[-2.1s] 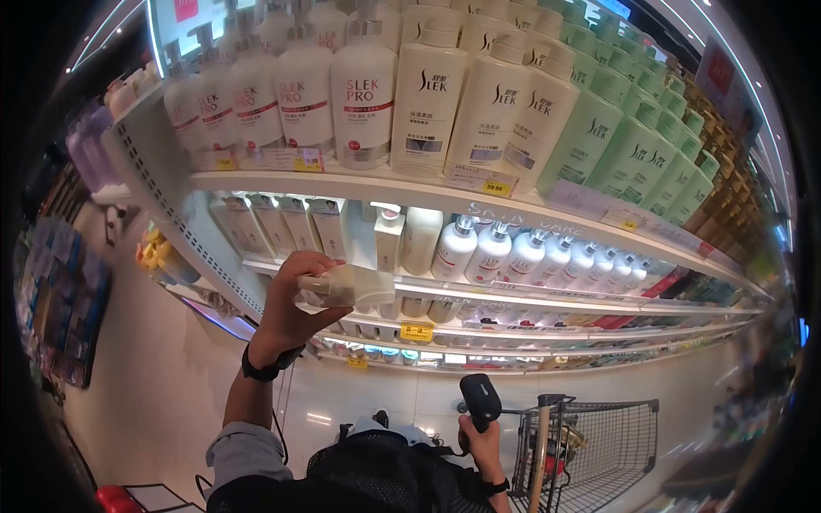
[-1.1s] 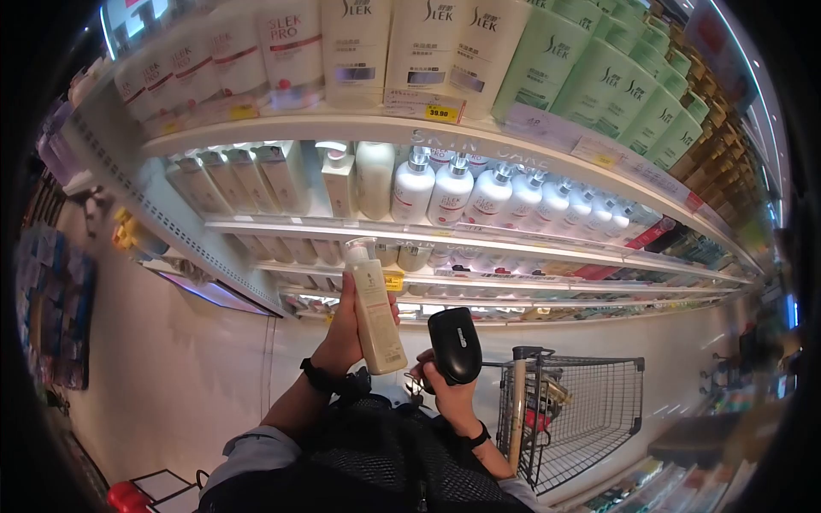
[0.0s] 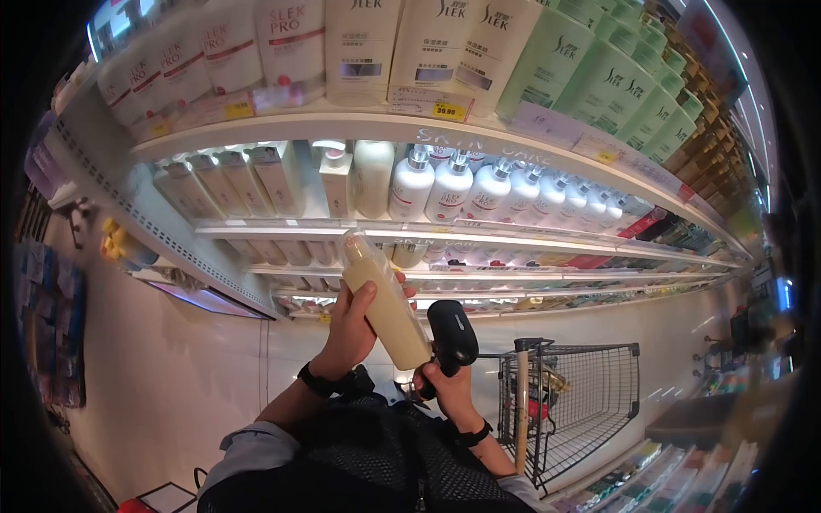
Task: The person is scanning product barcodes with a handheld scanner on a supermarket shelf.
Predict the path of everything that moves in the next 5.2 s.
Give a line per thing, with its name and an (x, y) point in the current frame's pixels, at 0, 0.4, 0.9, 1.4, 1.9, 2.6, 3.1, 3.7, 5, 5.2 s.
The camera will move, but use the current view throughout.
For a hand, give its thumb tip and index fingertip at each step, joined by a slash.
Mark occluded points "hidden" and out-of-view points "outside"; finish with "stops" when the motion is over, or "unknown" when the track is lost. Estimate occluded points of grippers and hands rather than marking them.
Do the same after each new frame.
black handheld barcode scanner: (452, 336) (442, 329) (506, 361) (578, 437) (592, 467) (598, 466) (556, 480) (548, 423) (507, 382) (509, 389)
cream square pump bottle: (386, 305) (406, 301) (441, 332) (549, 382) (574, 416) (534, 408) (530, 415) stops
cream square pump bottle: (336, 181) (336, 181) (336, 181) (336, 181) (336, 181) (336, 181) (336, 181) (336, 181) (359, 335) (363, 330)
left hand: (369, 276)/(382, 260) (378, 277)/(384, 258) (459, 307)/(466, 289) (611, 387)/(616, 367) (592, 429)/(600, 422) (550, 417)/(560, 413) (622, 415)/(620, 409) (399, 264)/(384, 250) (307, 302)/(377, 295) (314, 297)/(388, 293)
right hand: (423, 360)/(425, 344) (453, 329)/(407, 333) (478, 370)/(501, 354) (561, 437)/(574, 429) (585, 466)/(599, 457) (601, 469)/(597, 459) (542, 477)/(538, 474) (526, 420)/(528, 414) (483, 393)/(482, 392) (485, 398)/(482, 399)

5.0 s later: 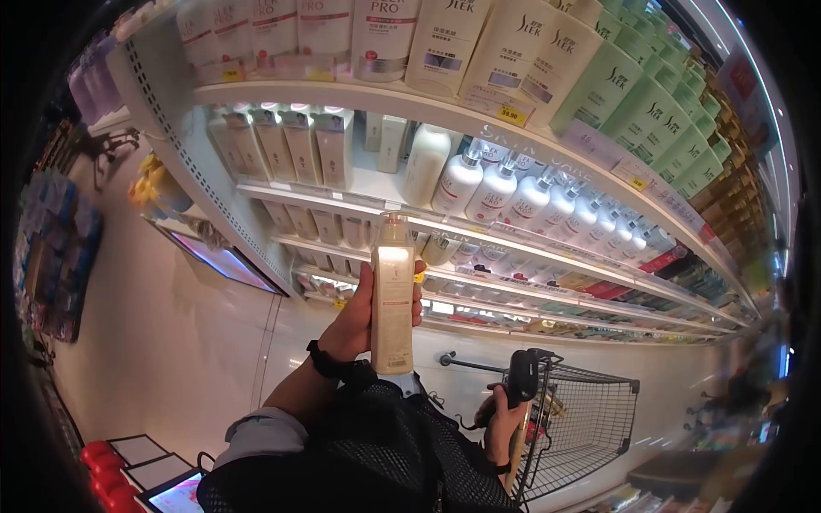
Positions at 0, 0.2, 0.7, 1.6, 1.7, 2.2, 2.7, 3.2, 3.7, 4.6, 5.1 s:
black handheld barcode scanner: (522, 377) (522, 385) (478, 380) (484, 338) (492, 338) (556, 417) (582, 479) (576, 489) (590, 483) (490, 377) (401, 306)
cream square pump bottle: (393, 301) (399, 297) (464, 272) (464, 297) (470, 300) (560, 367) (625, 435) (563, 442) (558, 436) hidden hidden
left hand: (355, 254)/(421, 262) (364, 250)/(432, 261) (442, 237)/(486, 242) (456, 273)/(462, 254) (461, 279)/(468, 263) (571, 361)/(579, 338) (619, 437)/(628, 428) (559, 444)/(566, 442) (565, 429)/(570, 429) (455, 390)/(462, 381) (415, 326)/(417, 319)
right hand: (497, 385)/(496, 384) (499, 391)/(495, 391) (464, 408)/(470, 385) (496, 341)/(450, 331) (499, 345)/(457, 334) (536, 413)/(552, 406) (578, 479)/(584, 471) (580, 489)/(577, 483) (591, 485)/(589, 479) (465, 404)/(483, 382) (498, 348)/(525, 335)

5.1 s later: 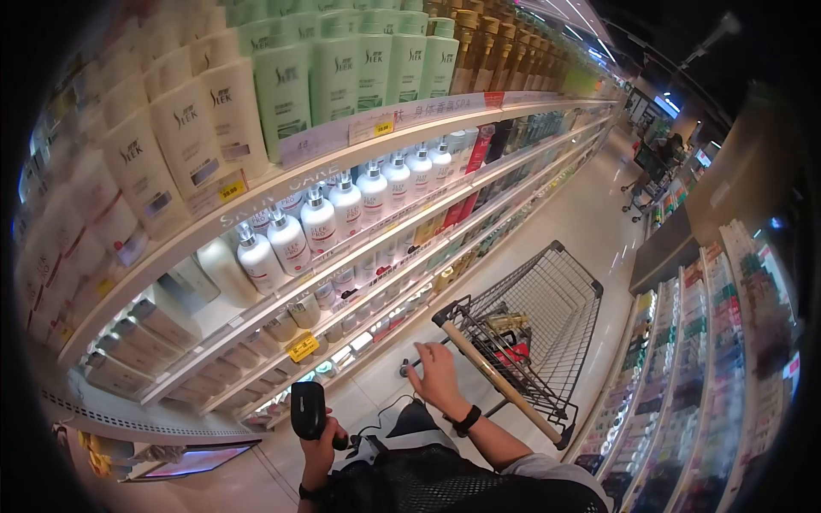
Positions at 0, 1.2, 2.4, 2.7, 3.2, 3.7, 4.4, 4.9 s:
black handheld barcode scanner: (308, 410) (429, 299) (425, 310) (439, 270) (414, 327) (405, 374) (421, 303) (506, 256)
white SLEK shampoo bottle: (457, 150) (457, 150) (507, 151) (500, 228) (455, 290) (467, 283) (462, 302) (580, 255)
left hand: (331, 415)/(329, 407) (449, 309)/(440, 299) (449, 316)/(438, 309) (460, 273)/(450, 266) (445, 324)/(427, 310) (422, 398)/(416, 367) (431, 311)/(436, 309) (516, 264)/(511, 271)
right hand: (409, 365)/(416, 339) (504, 300)/(504, 286) (518, 147)/(526, 138) (520, 190)/(516, 191) (478, 253)/(471, 254) (489, 270)/(467, 238) (498, 278)/(497, 263) (596, 249)/(597, 248)

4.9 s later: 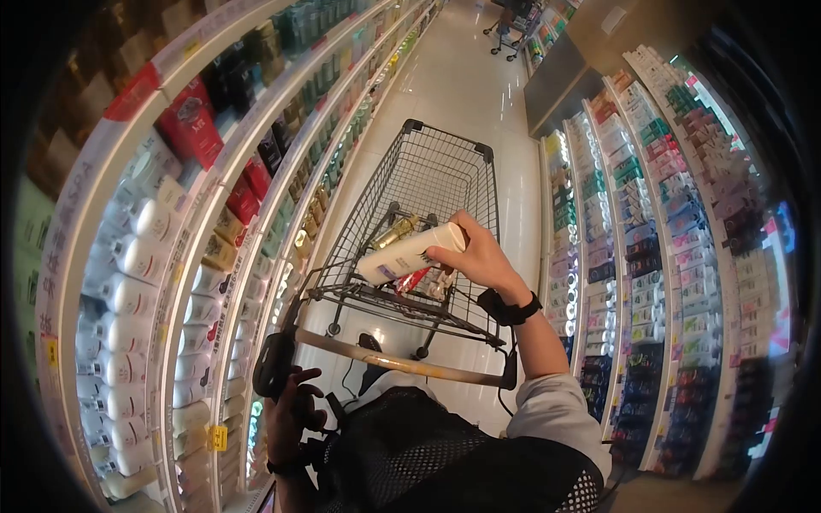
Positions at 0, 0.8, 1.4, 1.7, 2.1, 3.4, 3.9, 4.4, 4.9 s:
black handheld barcode scanner: (273, 366) (283, 314) (267, 384) (253, 445) (260, 491) (217, 446) (227, 459) (245, 477) (218, 382)
white SLEK shampoo bottle: (410, 254) (443, 259) hidden hidden hidden hidden hidden hidden (455, 252)
white SLEK shampoo bottle: (156, 156) (156, 156) (156, 156) (156, 156) (173, 193) (226, 368) (245, 352) (236, 339) (250, 319)
left hand: (289, 377)/(298, 368) (300, 315)/(300, 319) (290, 386)/(287, 375) (275, 442)/(268, 430) (274, 487)/(267, 476) (222, 447)/(233, 418) (251, 456)/(224, 446) (271, 489)/(247, 464) (247, 383)/(230, 364)
right hand: (429, 254)/(437, 234) (441, 244)/(451, 238) (379, 181)/(384, 176) (186, 217)/(173, 177) (139, 225)/(135, 181) (156, 374)/(159, 323) (188, 354)/(177, 320) (183, 348)/(170, 308) (237, 302)/(237, 256)

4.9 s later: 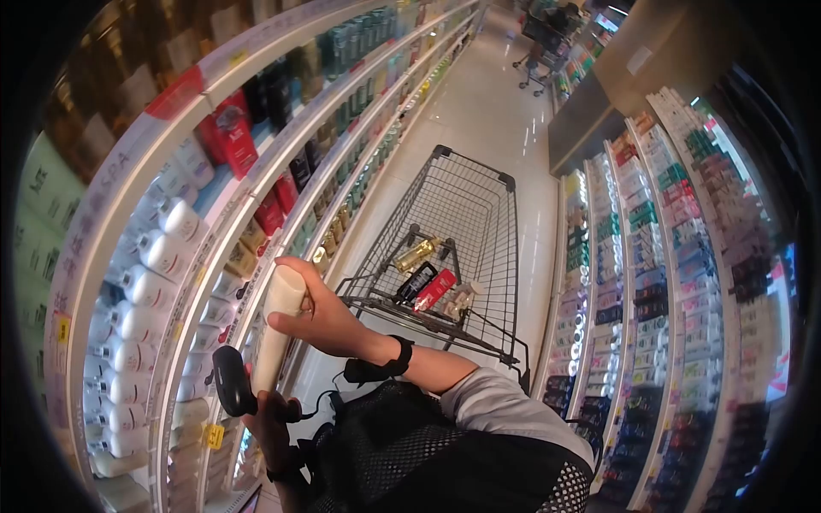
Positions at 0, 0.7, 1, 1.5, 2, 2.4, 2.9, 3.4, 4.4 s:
black handheld barcode scanner: (233, 381) (313, 307) (317, 311) (316, 335) (285, 366) (276, 373) (295, 367) (279, 391) outside
cream square pump bottle: (448, 300) (448, 300) (448, 300) (448, 300) (448, 300) (448, 300) (454, 302) (448, 298) (236, 507)
white SLEK shampoo bottle: (276, 327) (469, 238) (468, 263) (482, 283) (461, 281) (478, 289) (478, 289) (478, 289) hidden
left hand: (262, 386)/(247, 365) (331, 314)/(329, 315) (332, 318)/(340, 335) (332, 339)/(333, 338) (305, 371)/(305, 366) (296, 380)/(293, 373) (312, 367)/(309, 368) (298, 394)/(297, 389) outside
right hand: (272, 312)/(276, 269) (467, 229)/(476, 220) (472, 251)/(476, 245) (479, 279)/(489, 269) (450, 284)/(457, 282) (459, 302)/(471, 303) (445, 309)/(451, 308) (445, 304)/(459, 302) (221, 484)/(227, 477)

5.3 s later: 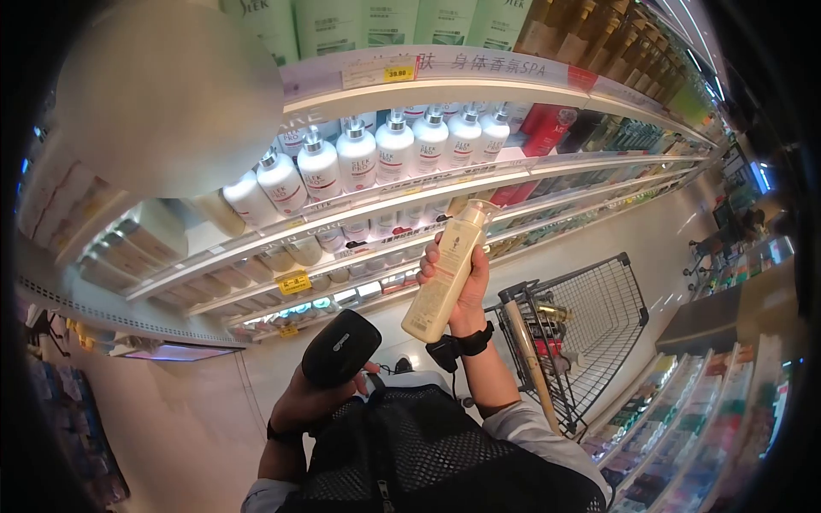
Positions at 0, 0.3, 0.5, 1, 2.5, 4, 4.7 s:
black handheld barcode scanner: (340, 349) (374, 372) (349, 370) (263, 396) (180, 358) (450, 317) (455, 306)
cream square pump bottle: hidden hidden hidden hidden hidden (556, 347) (608, 286)
cream square pump bottle: (446, 273) (459, 278) (440, 307) (300, 386) (150, 234) hidden hidden
left hand: (354, 380)/(359, 343) (408, 398)/(408, 360) (387, 392)/(378, 357) (274, 402)/(294, 393) (191, 369)/(197, 365) (464, 334)/(452, 335) (469, 329)/(469, 320)
right hand: (486, 244)/(441, 233) (500, 255)/(453, 245) (466, 291)/(426, 282) (303, 417)/(284, 370) (194, 330)/(194, 307) (552, 348)/(554, 355) (618, 310)/(625, 290)

